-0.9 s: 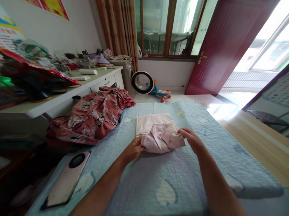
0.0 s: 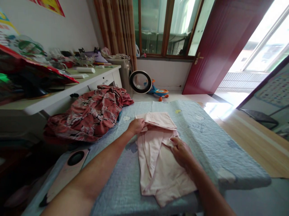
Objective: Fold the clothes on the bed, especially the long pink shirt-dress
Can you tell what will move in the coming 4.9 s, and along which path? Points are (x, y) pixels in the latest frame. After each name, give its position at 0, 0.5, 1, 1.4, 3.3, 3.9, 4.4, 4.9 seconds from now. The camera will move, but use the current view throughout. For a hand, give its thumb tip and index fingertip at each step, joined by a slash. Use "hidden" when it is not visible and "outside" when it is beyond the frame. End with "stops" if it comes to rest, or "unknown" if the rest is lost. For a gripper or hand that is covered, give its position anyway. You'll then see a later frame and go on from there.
pale pink shirt-dress: (160, 154) (159, 149) (165, 149) (155, 148) (156, 145) (145, 144) (144, 145) (137, 147)
left hand: (146, 123)/(144, 125) (146, 107)/(143, 108) (135, 126)/(135, 125) (126, 135)/(127, 125) (130, 150)/(128, 135) (118, 141)/(114, 134) (135, 145)/(137, 129) (136, 157)/(140, 133)
right hand: (174, 146)/(170, 140) (172, 143)/(170, 143) (191, 136)/(188, 135) (175, 130)/(174, 125) (170, 118)/(169, 111) (166, 129)/(169, 122) (152, 130)/(150, 120) (153, 134)/(148, 125)

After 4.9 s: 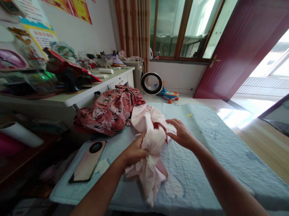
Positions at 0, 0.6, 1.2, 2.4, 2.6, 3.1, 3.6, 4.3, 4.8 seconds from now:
pale pink shirt-dress: (151, 144) (159, 132) (165, 133) (163, 154) (161, 158) (162, 156) (167, 141) (167, 134) (164, 134)
left hand: (150, 154)/(154, 132) (148, 156)/(151, 151) (164, 145)/(157, 130) (139, 129)/(135, 126) (136, 132)/(136, 128) (134, 129)/(138, 123) (149, 105)/(150, 103) (142, 138)/(140, 130) (143, 130)/(143, 129)
right hand: (166, 134)/(161, 125) (173, 121)/(173, 119) (175, 139)/(175, 128) (183, 123)/(181, 123) (179, 142)/(173, 135) (183, 134)/(182, 133) unknown

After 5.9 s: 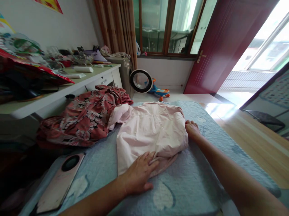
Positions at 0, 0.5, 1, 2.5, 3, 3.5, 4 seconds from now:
pale pink shirt-dress: (151, 132) (155, 126) (155, 124) (157, 129) (154, 133) (164, 153) (162, 151)
left hand: (152, 190)/(160, 163) (134, 145)/(139, 145) (127, 150)/(132, 141) (143, 145)/(143, 144) (139, 147)/(139, 145) (146, 185)/(150, 176) (119, 171)/(124, 154)
right hand: (184, 128)/(183, 128) (183, 126)/(182, 125) (208, 110)/(210, 107) (167, 151)/(168, 146) (170, 139)/(172, 132) (203, 157)/(202, 143) (165, 171)/(163, 160)

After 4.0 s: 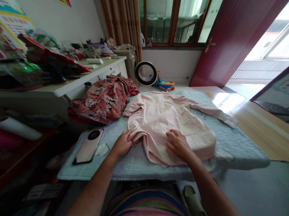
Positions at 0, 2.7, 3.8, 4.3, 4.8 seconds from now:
pale pink shirt-dress: (166, 126) (159, 121) (156, 123) (156, 122) (159, 121)
left hand: (131, 141)/(134, 130) (145, 92)/(146, 92) (144, 100)/(145, 101) unknown
right hand: (168, 142)/(167, 135) (175, 93)/(174, 94) (151, 106)/(151, 105) stops

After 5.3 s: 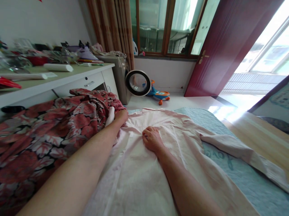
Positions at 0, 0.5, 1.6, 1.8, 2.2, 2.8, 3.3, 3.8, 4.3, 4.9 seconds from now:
pale pink shirt-dress: (154, 163) (153, 163) (155, 162) (155, 162) (155, 162) (155, 162) (155, 162) (156, 177) (159, 188) (162, 196)
left hand: (127, 116)/(127, 116) (128, 114)/(127, 115) (146, 122)/(143, 116) (145, 119)/(140, 114) (144, 117)/(142, 113) (144, 118)/(143, 114) (135, 127)/(134, 125) (110, 138)/(116, 134) (107, 135)/(112, 134) (120, 146)/(124, 141)
right hand: (143, 136)/(142, 136) (144, 136)/(143, 136) (157, 128)/(159, 123) (158, 130)/(161, 126) (162, 119)/(163, 119) (165, 119)/(169, 115) (161, 128)/(164, 123) (131, 166)/(131, 150) (110, 199)/(113, 173) outside

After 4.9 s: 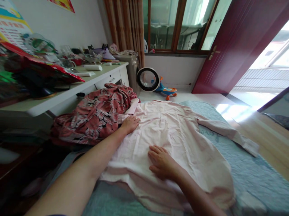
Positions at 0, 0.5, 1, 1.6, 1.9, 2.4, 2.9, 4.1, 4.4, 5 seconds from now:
pale pink shirt-dress: (166, 147) (168, 152) (165, 161) (164, 164) (165, 159) (165, 159) (165, 159) (162, 147) stops
left hand: (138, 123)/(140, 121) (119, 150)/(119, 137) (112, 165)/(115, 149) (102, 171)/(109, 161) (118, 170)/(124, 159) (128, 131)/(129, 126) (128, 129)/(130, 128) unknown
right hand: (151, 168)/(147, 157) (136, 205)/(134, 187) (138, 198)/(136, 204) outside (146, 189)/(140, 182) (156, 176)/(156, 163) (157, 177)/(156, 164) (170, 163)/(166, 157) stops

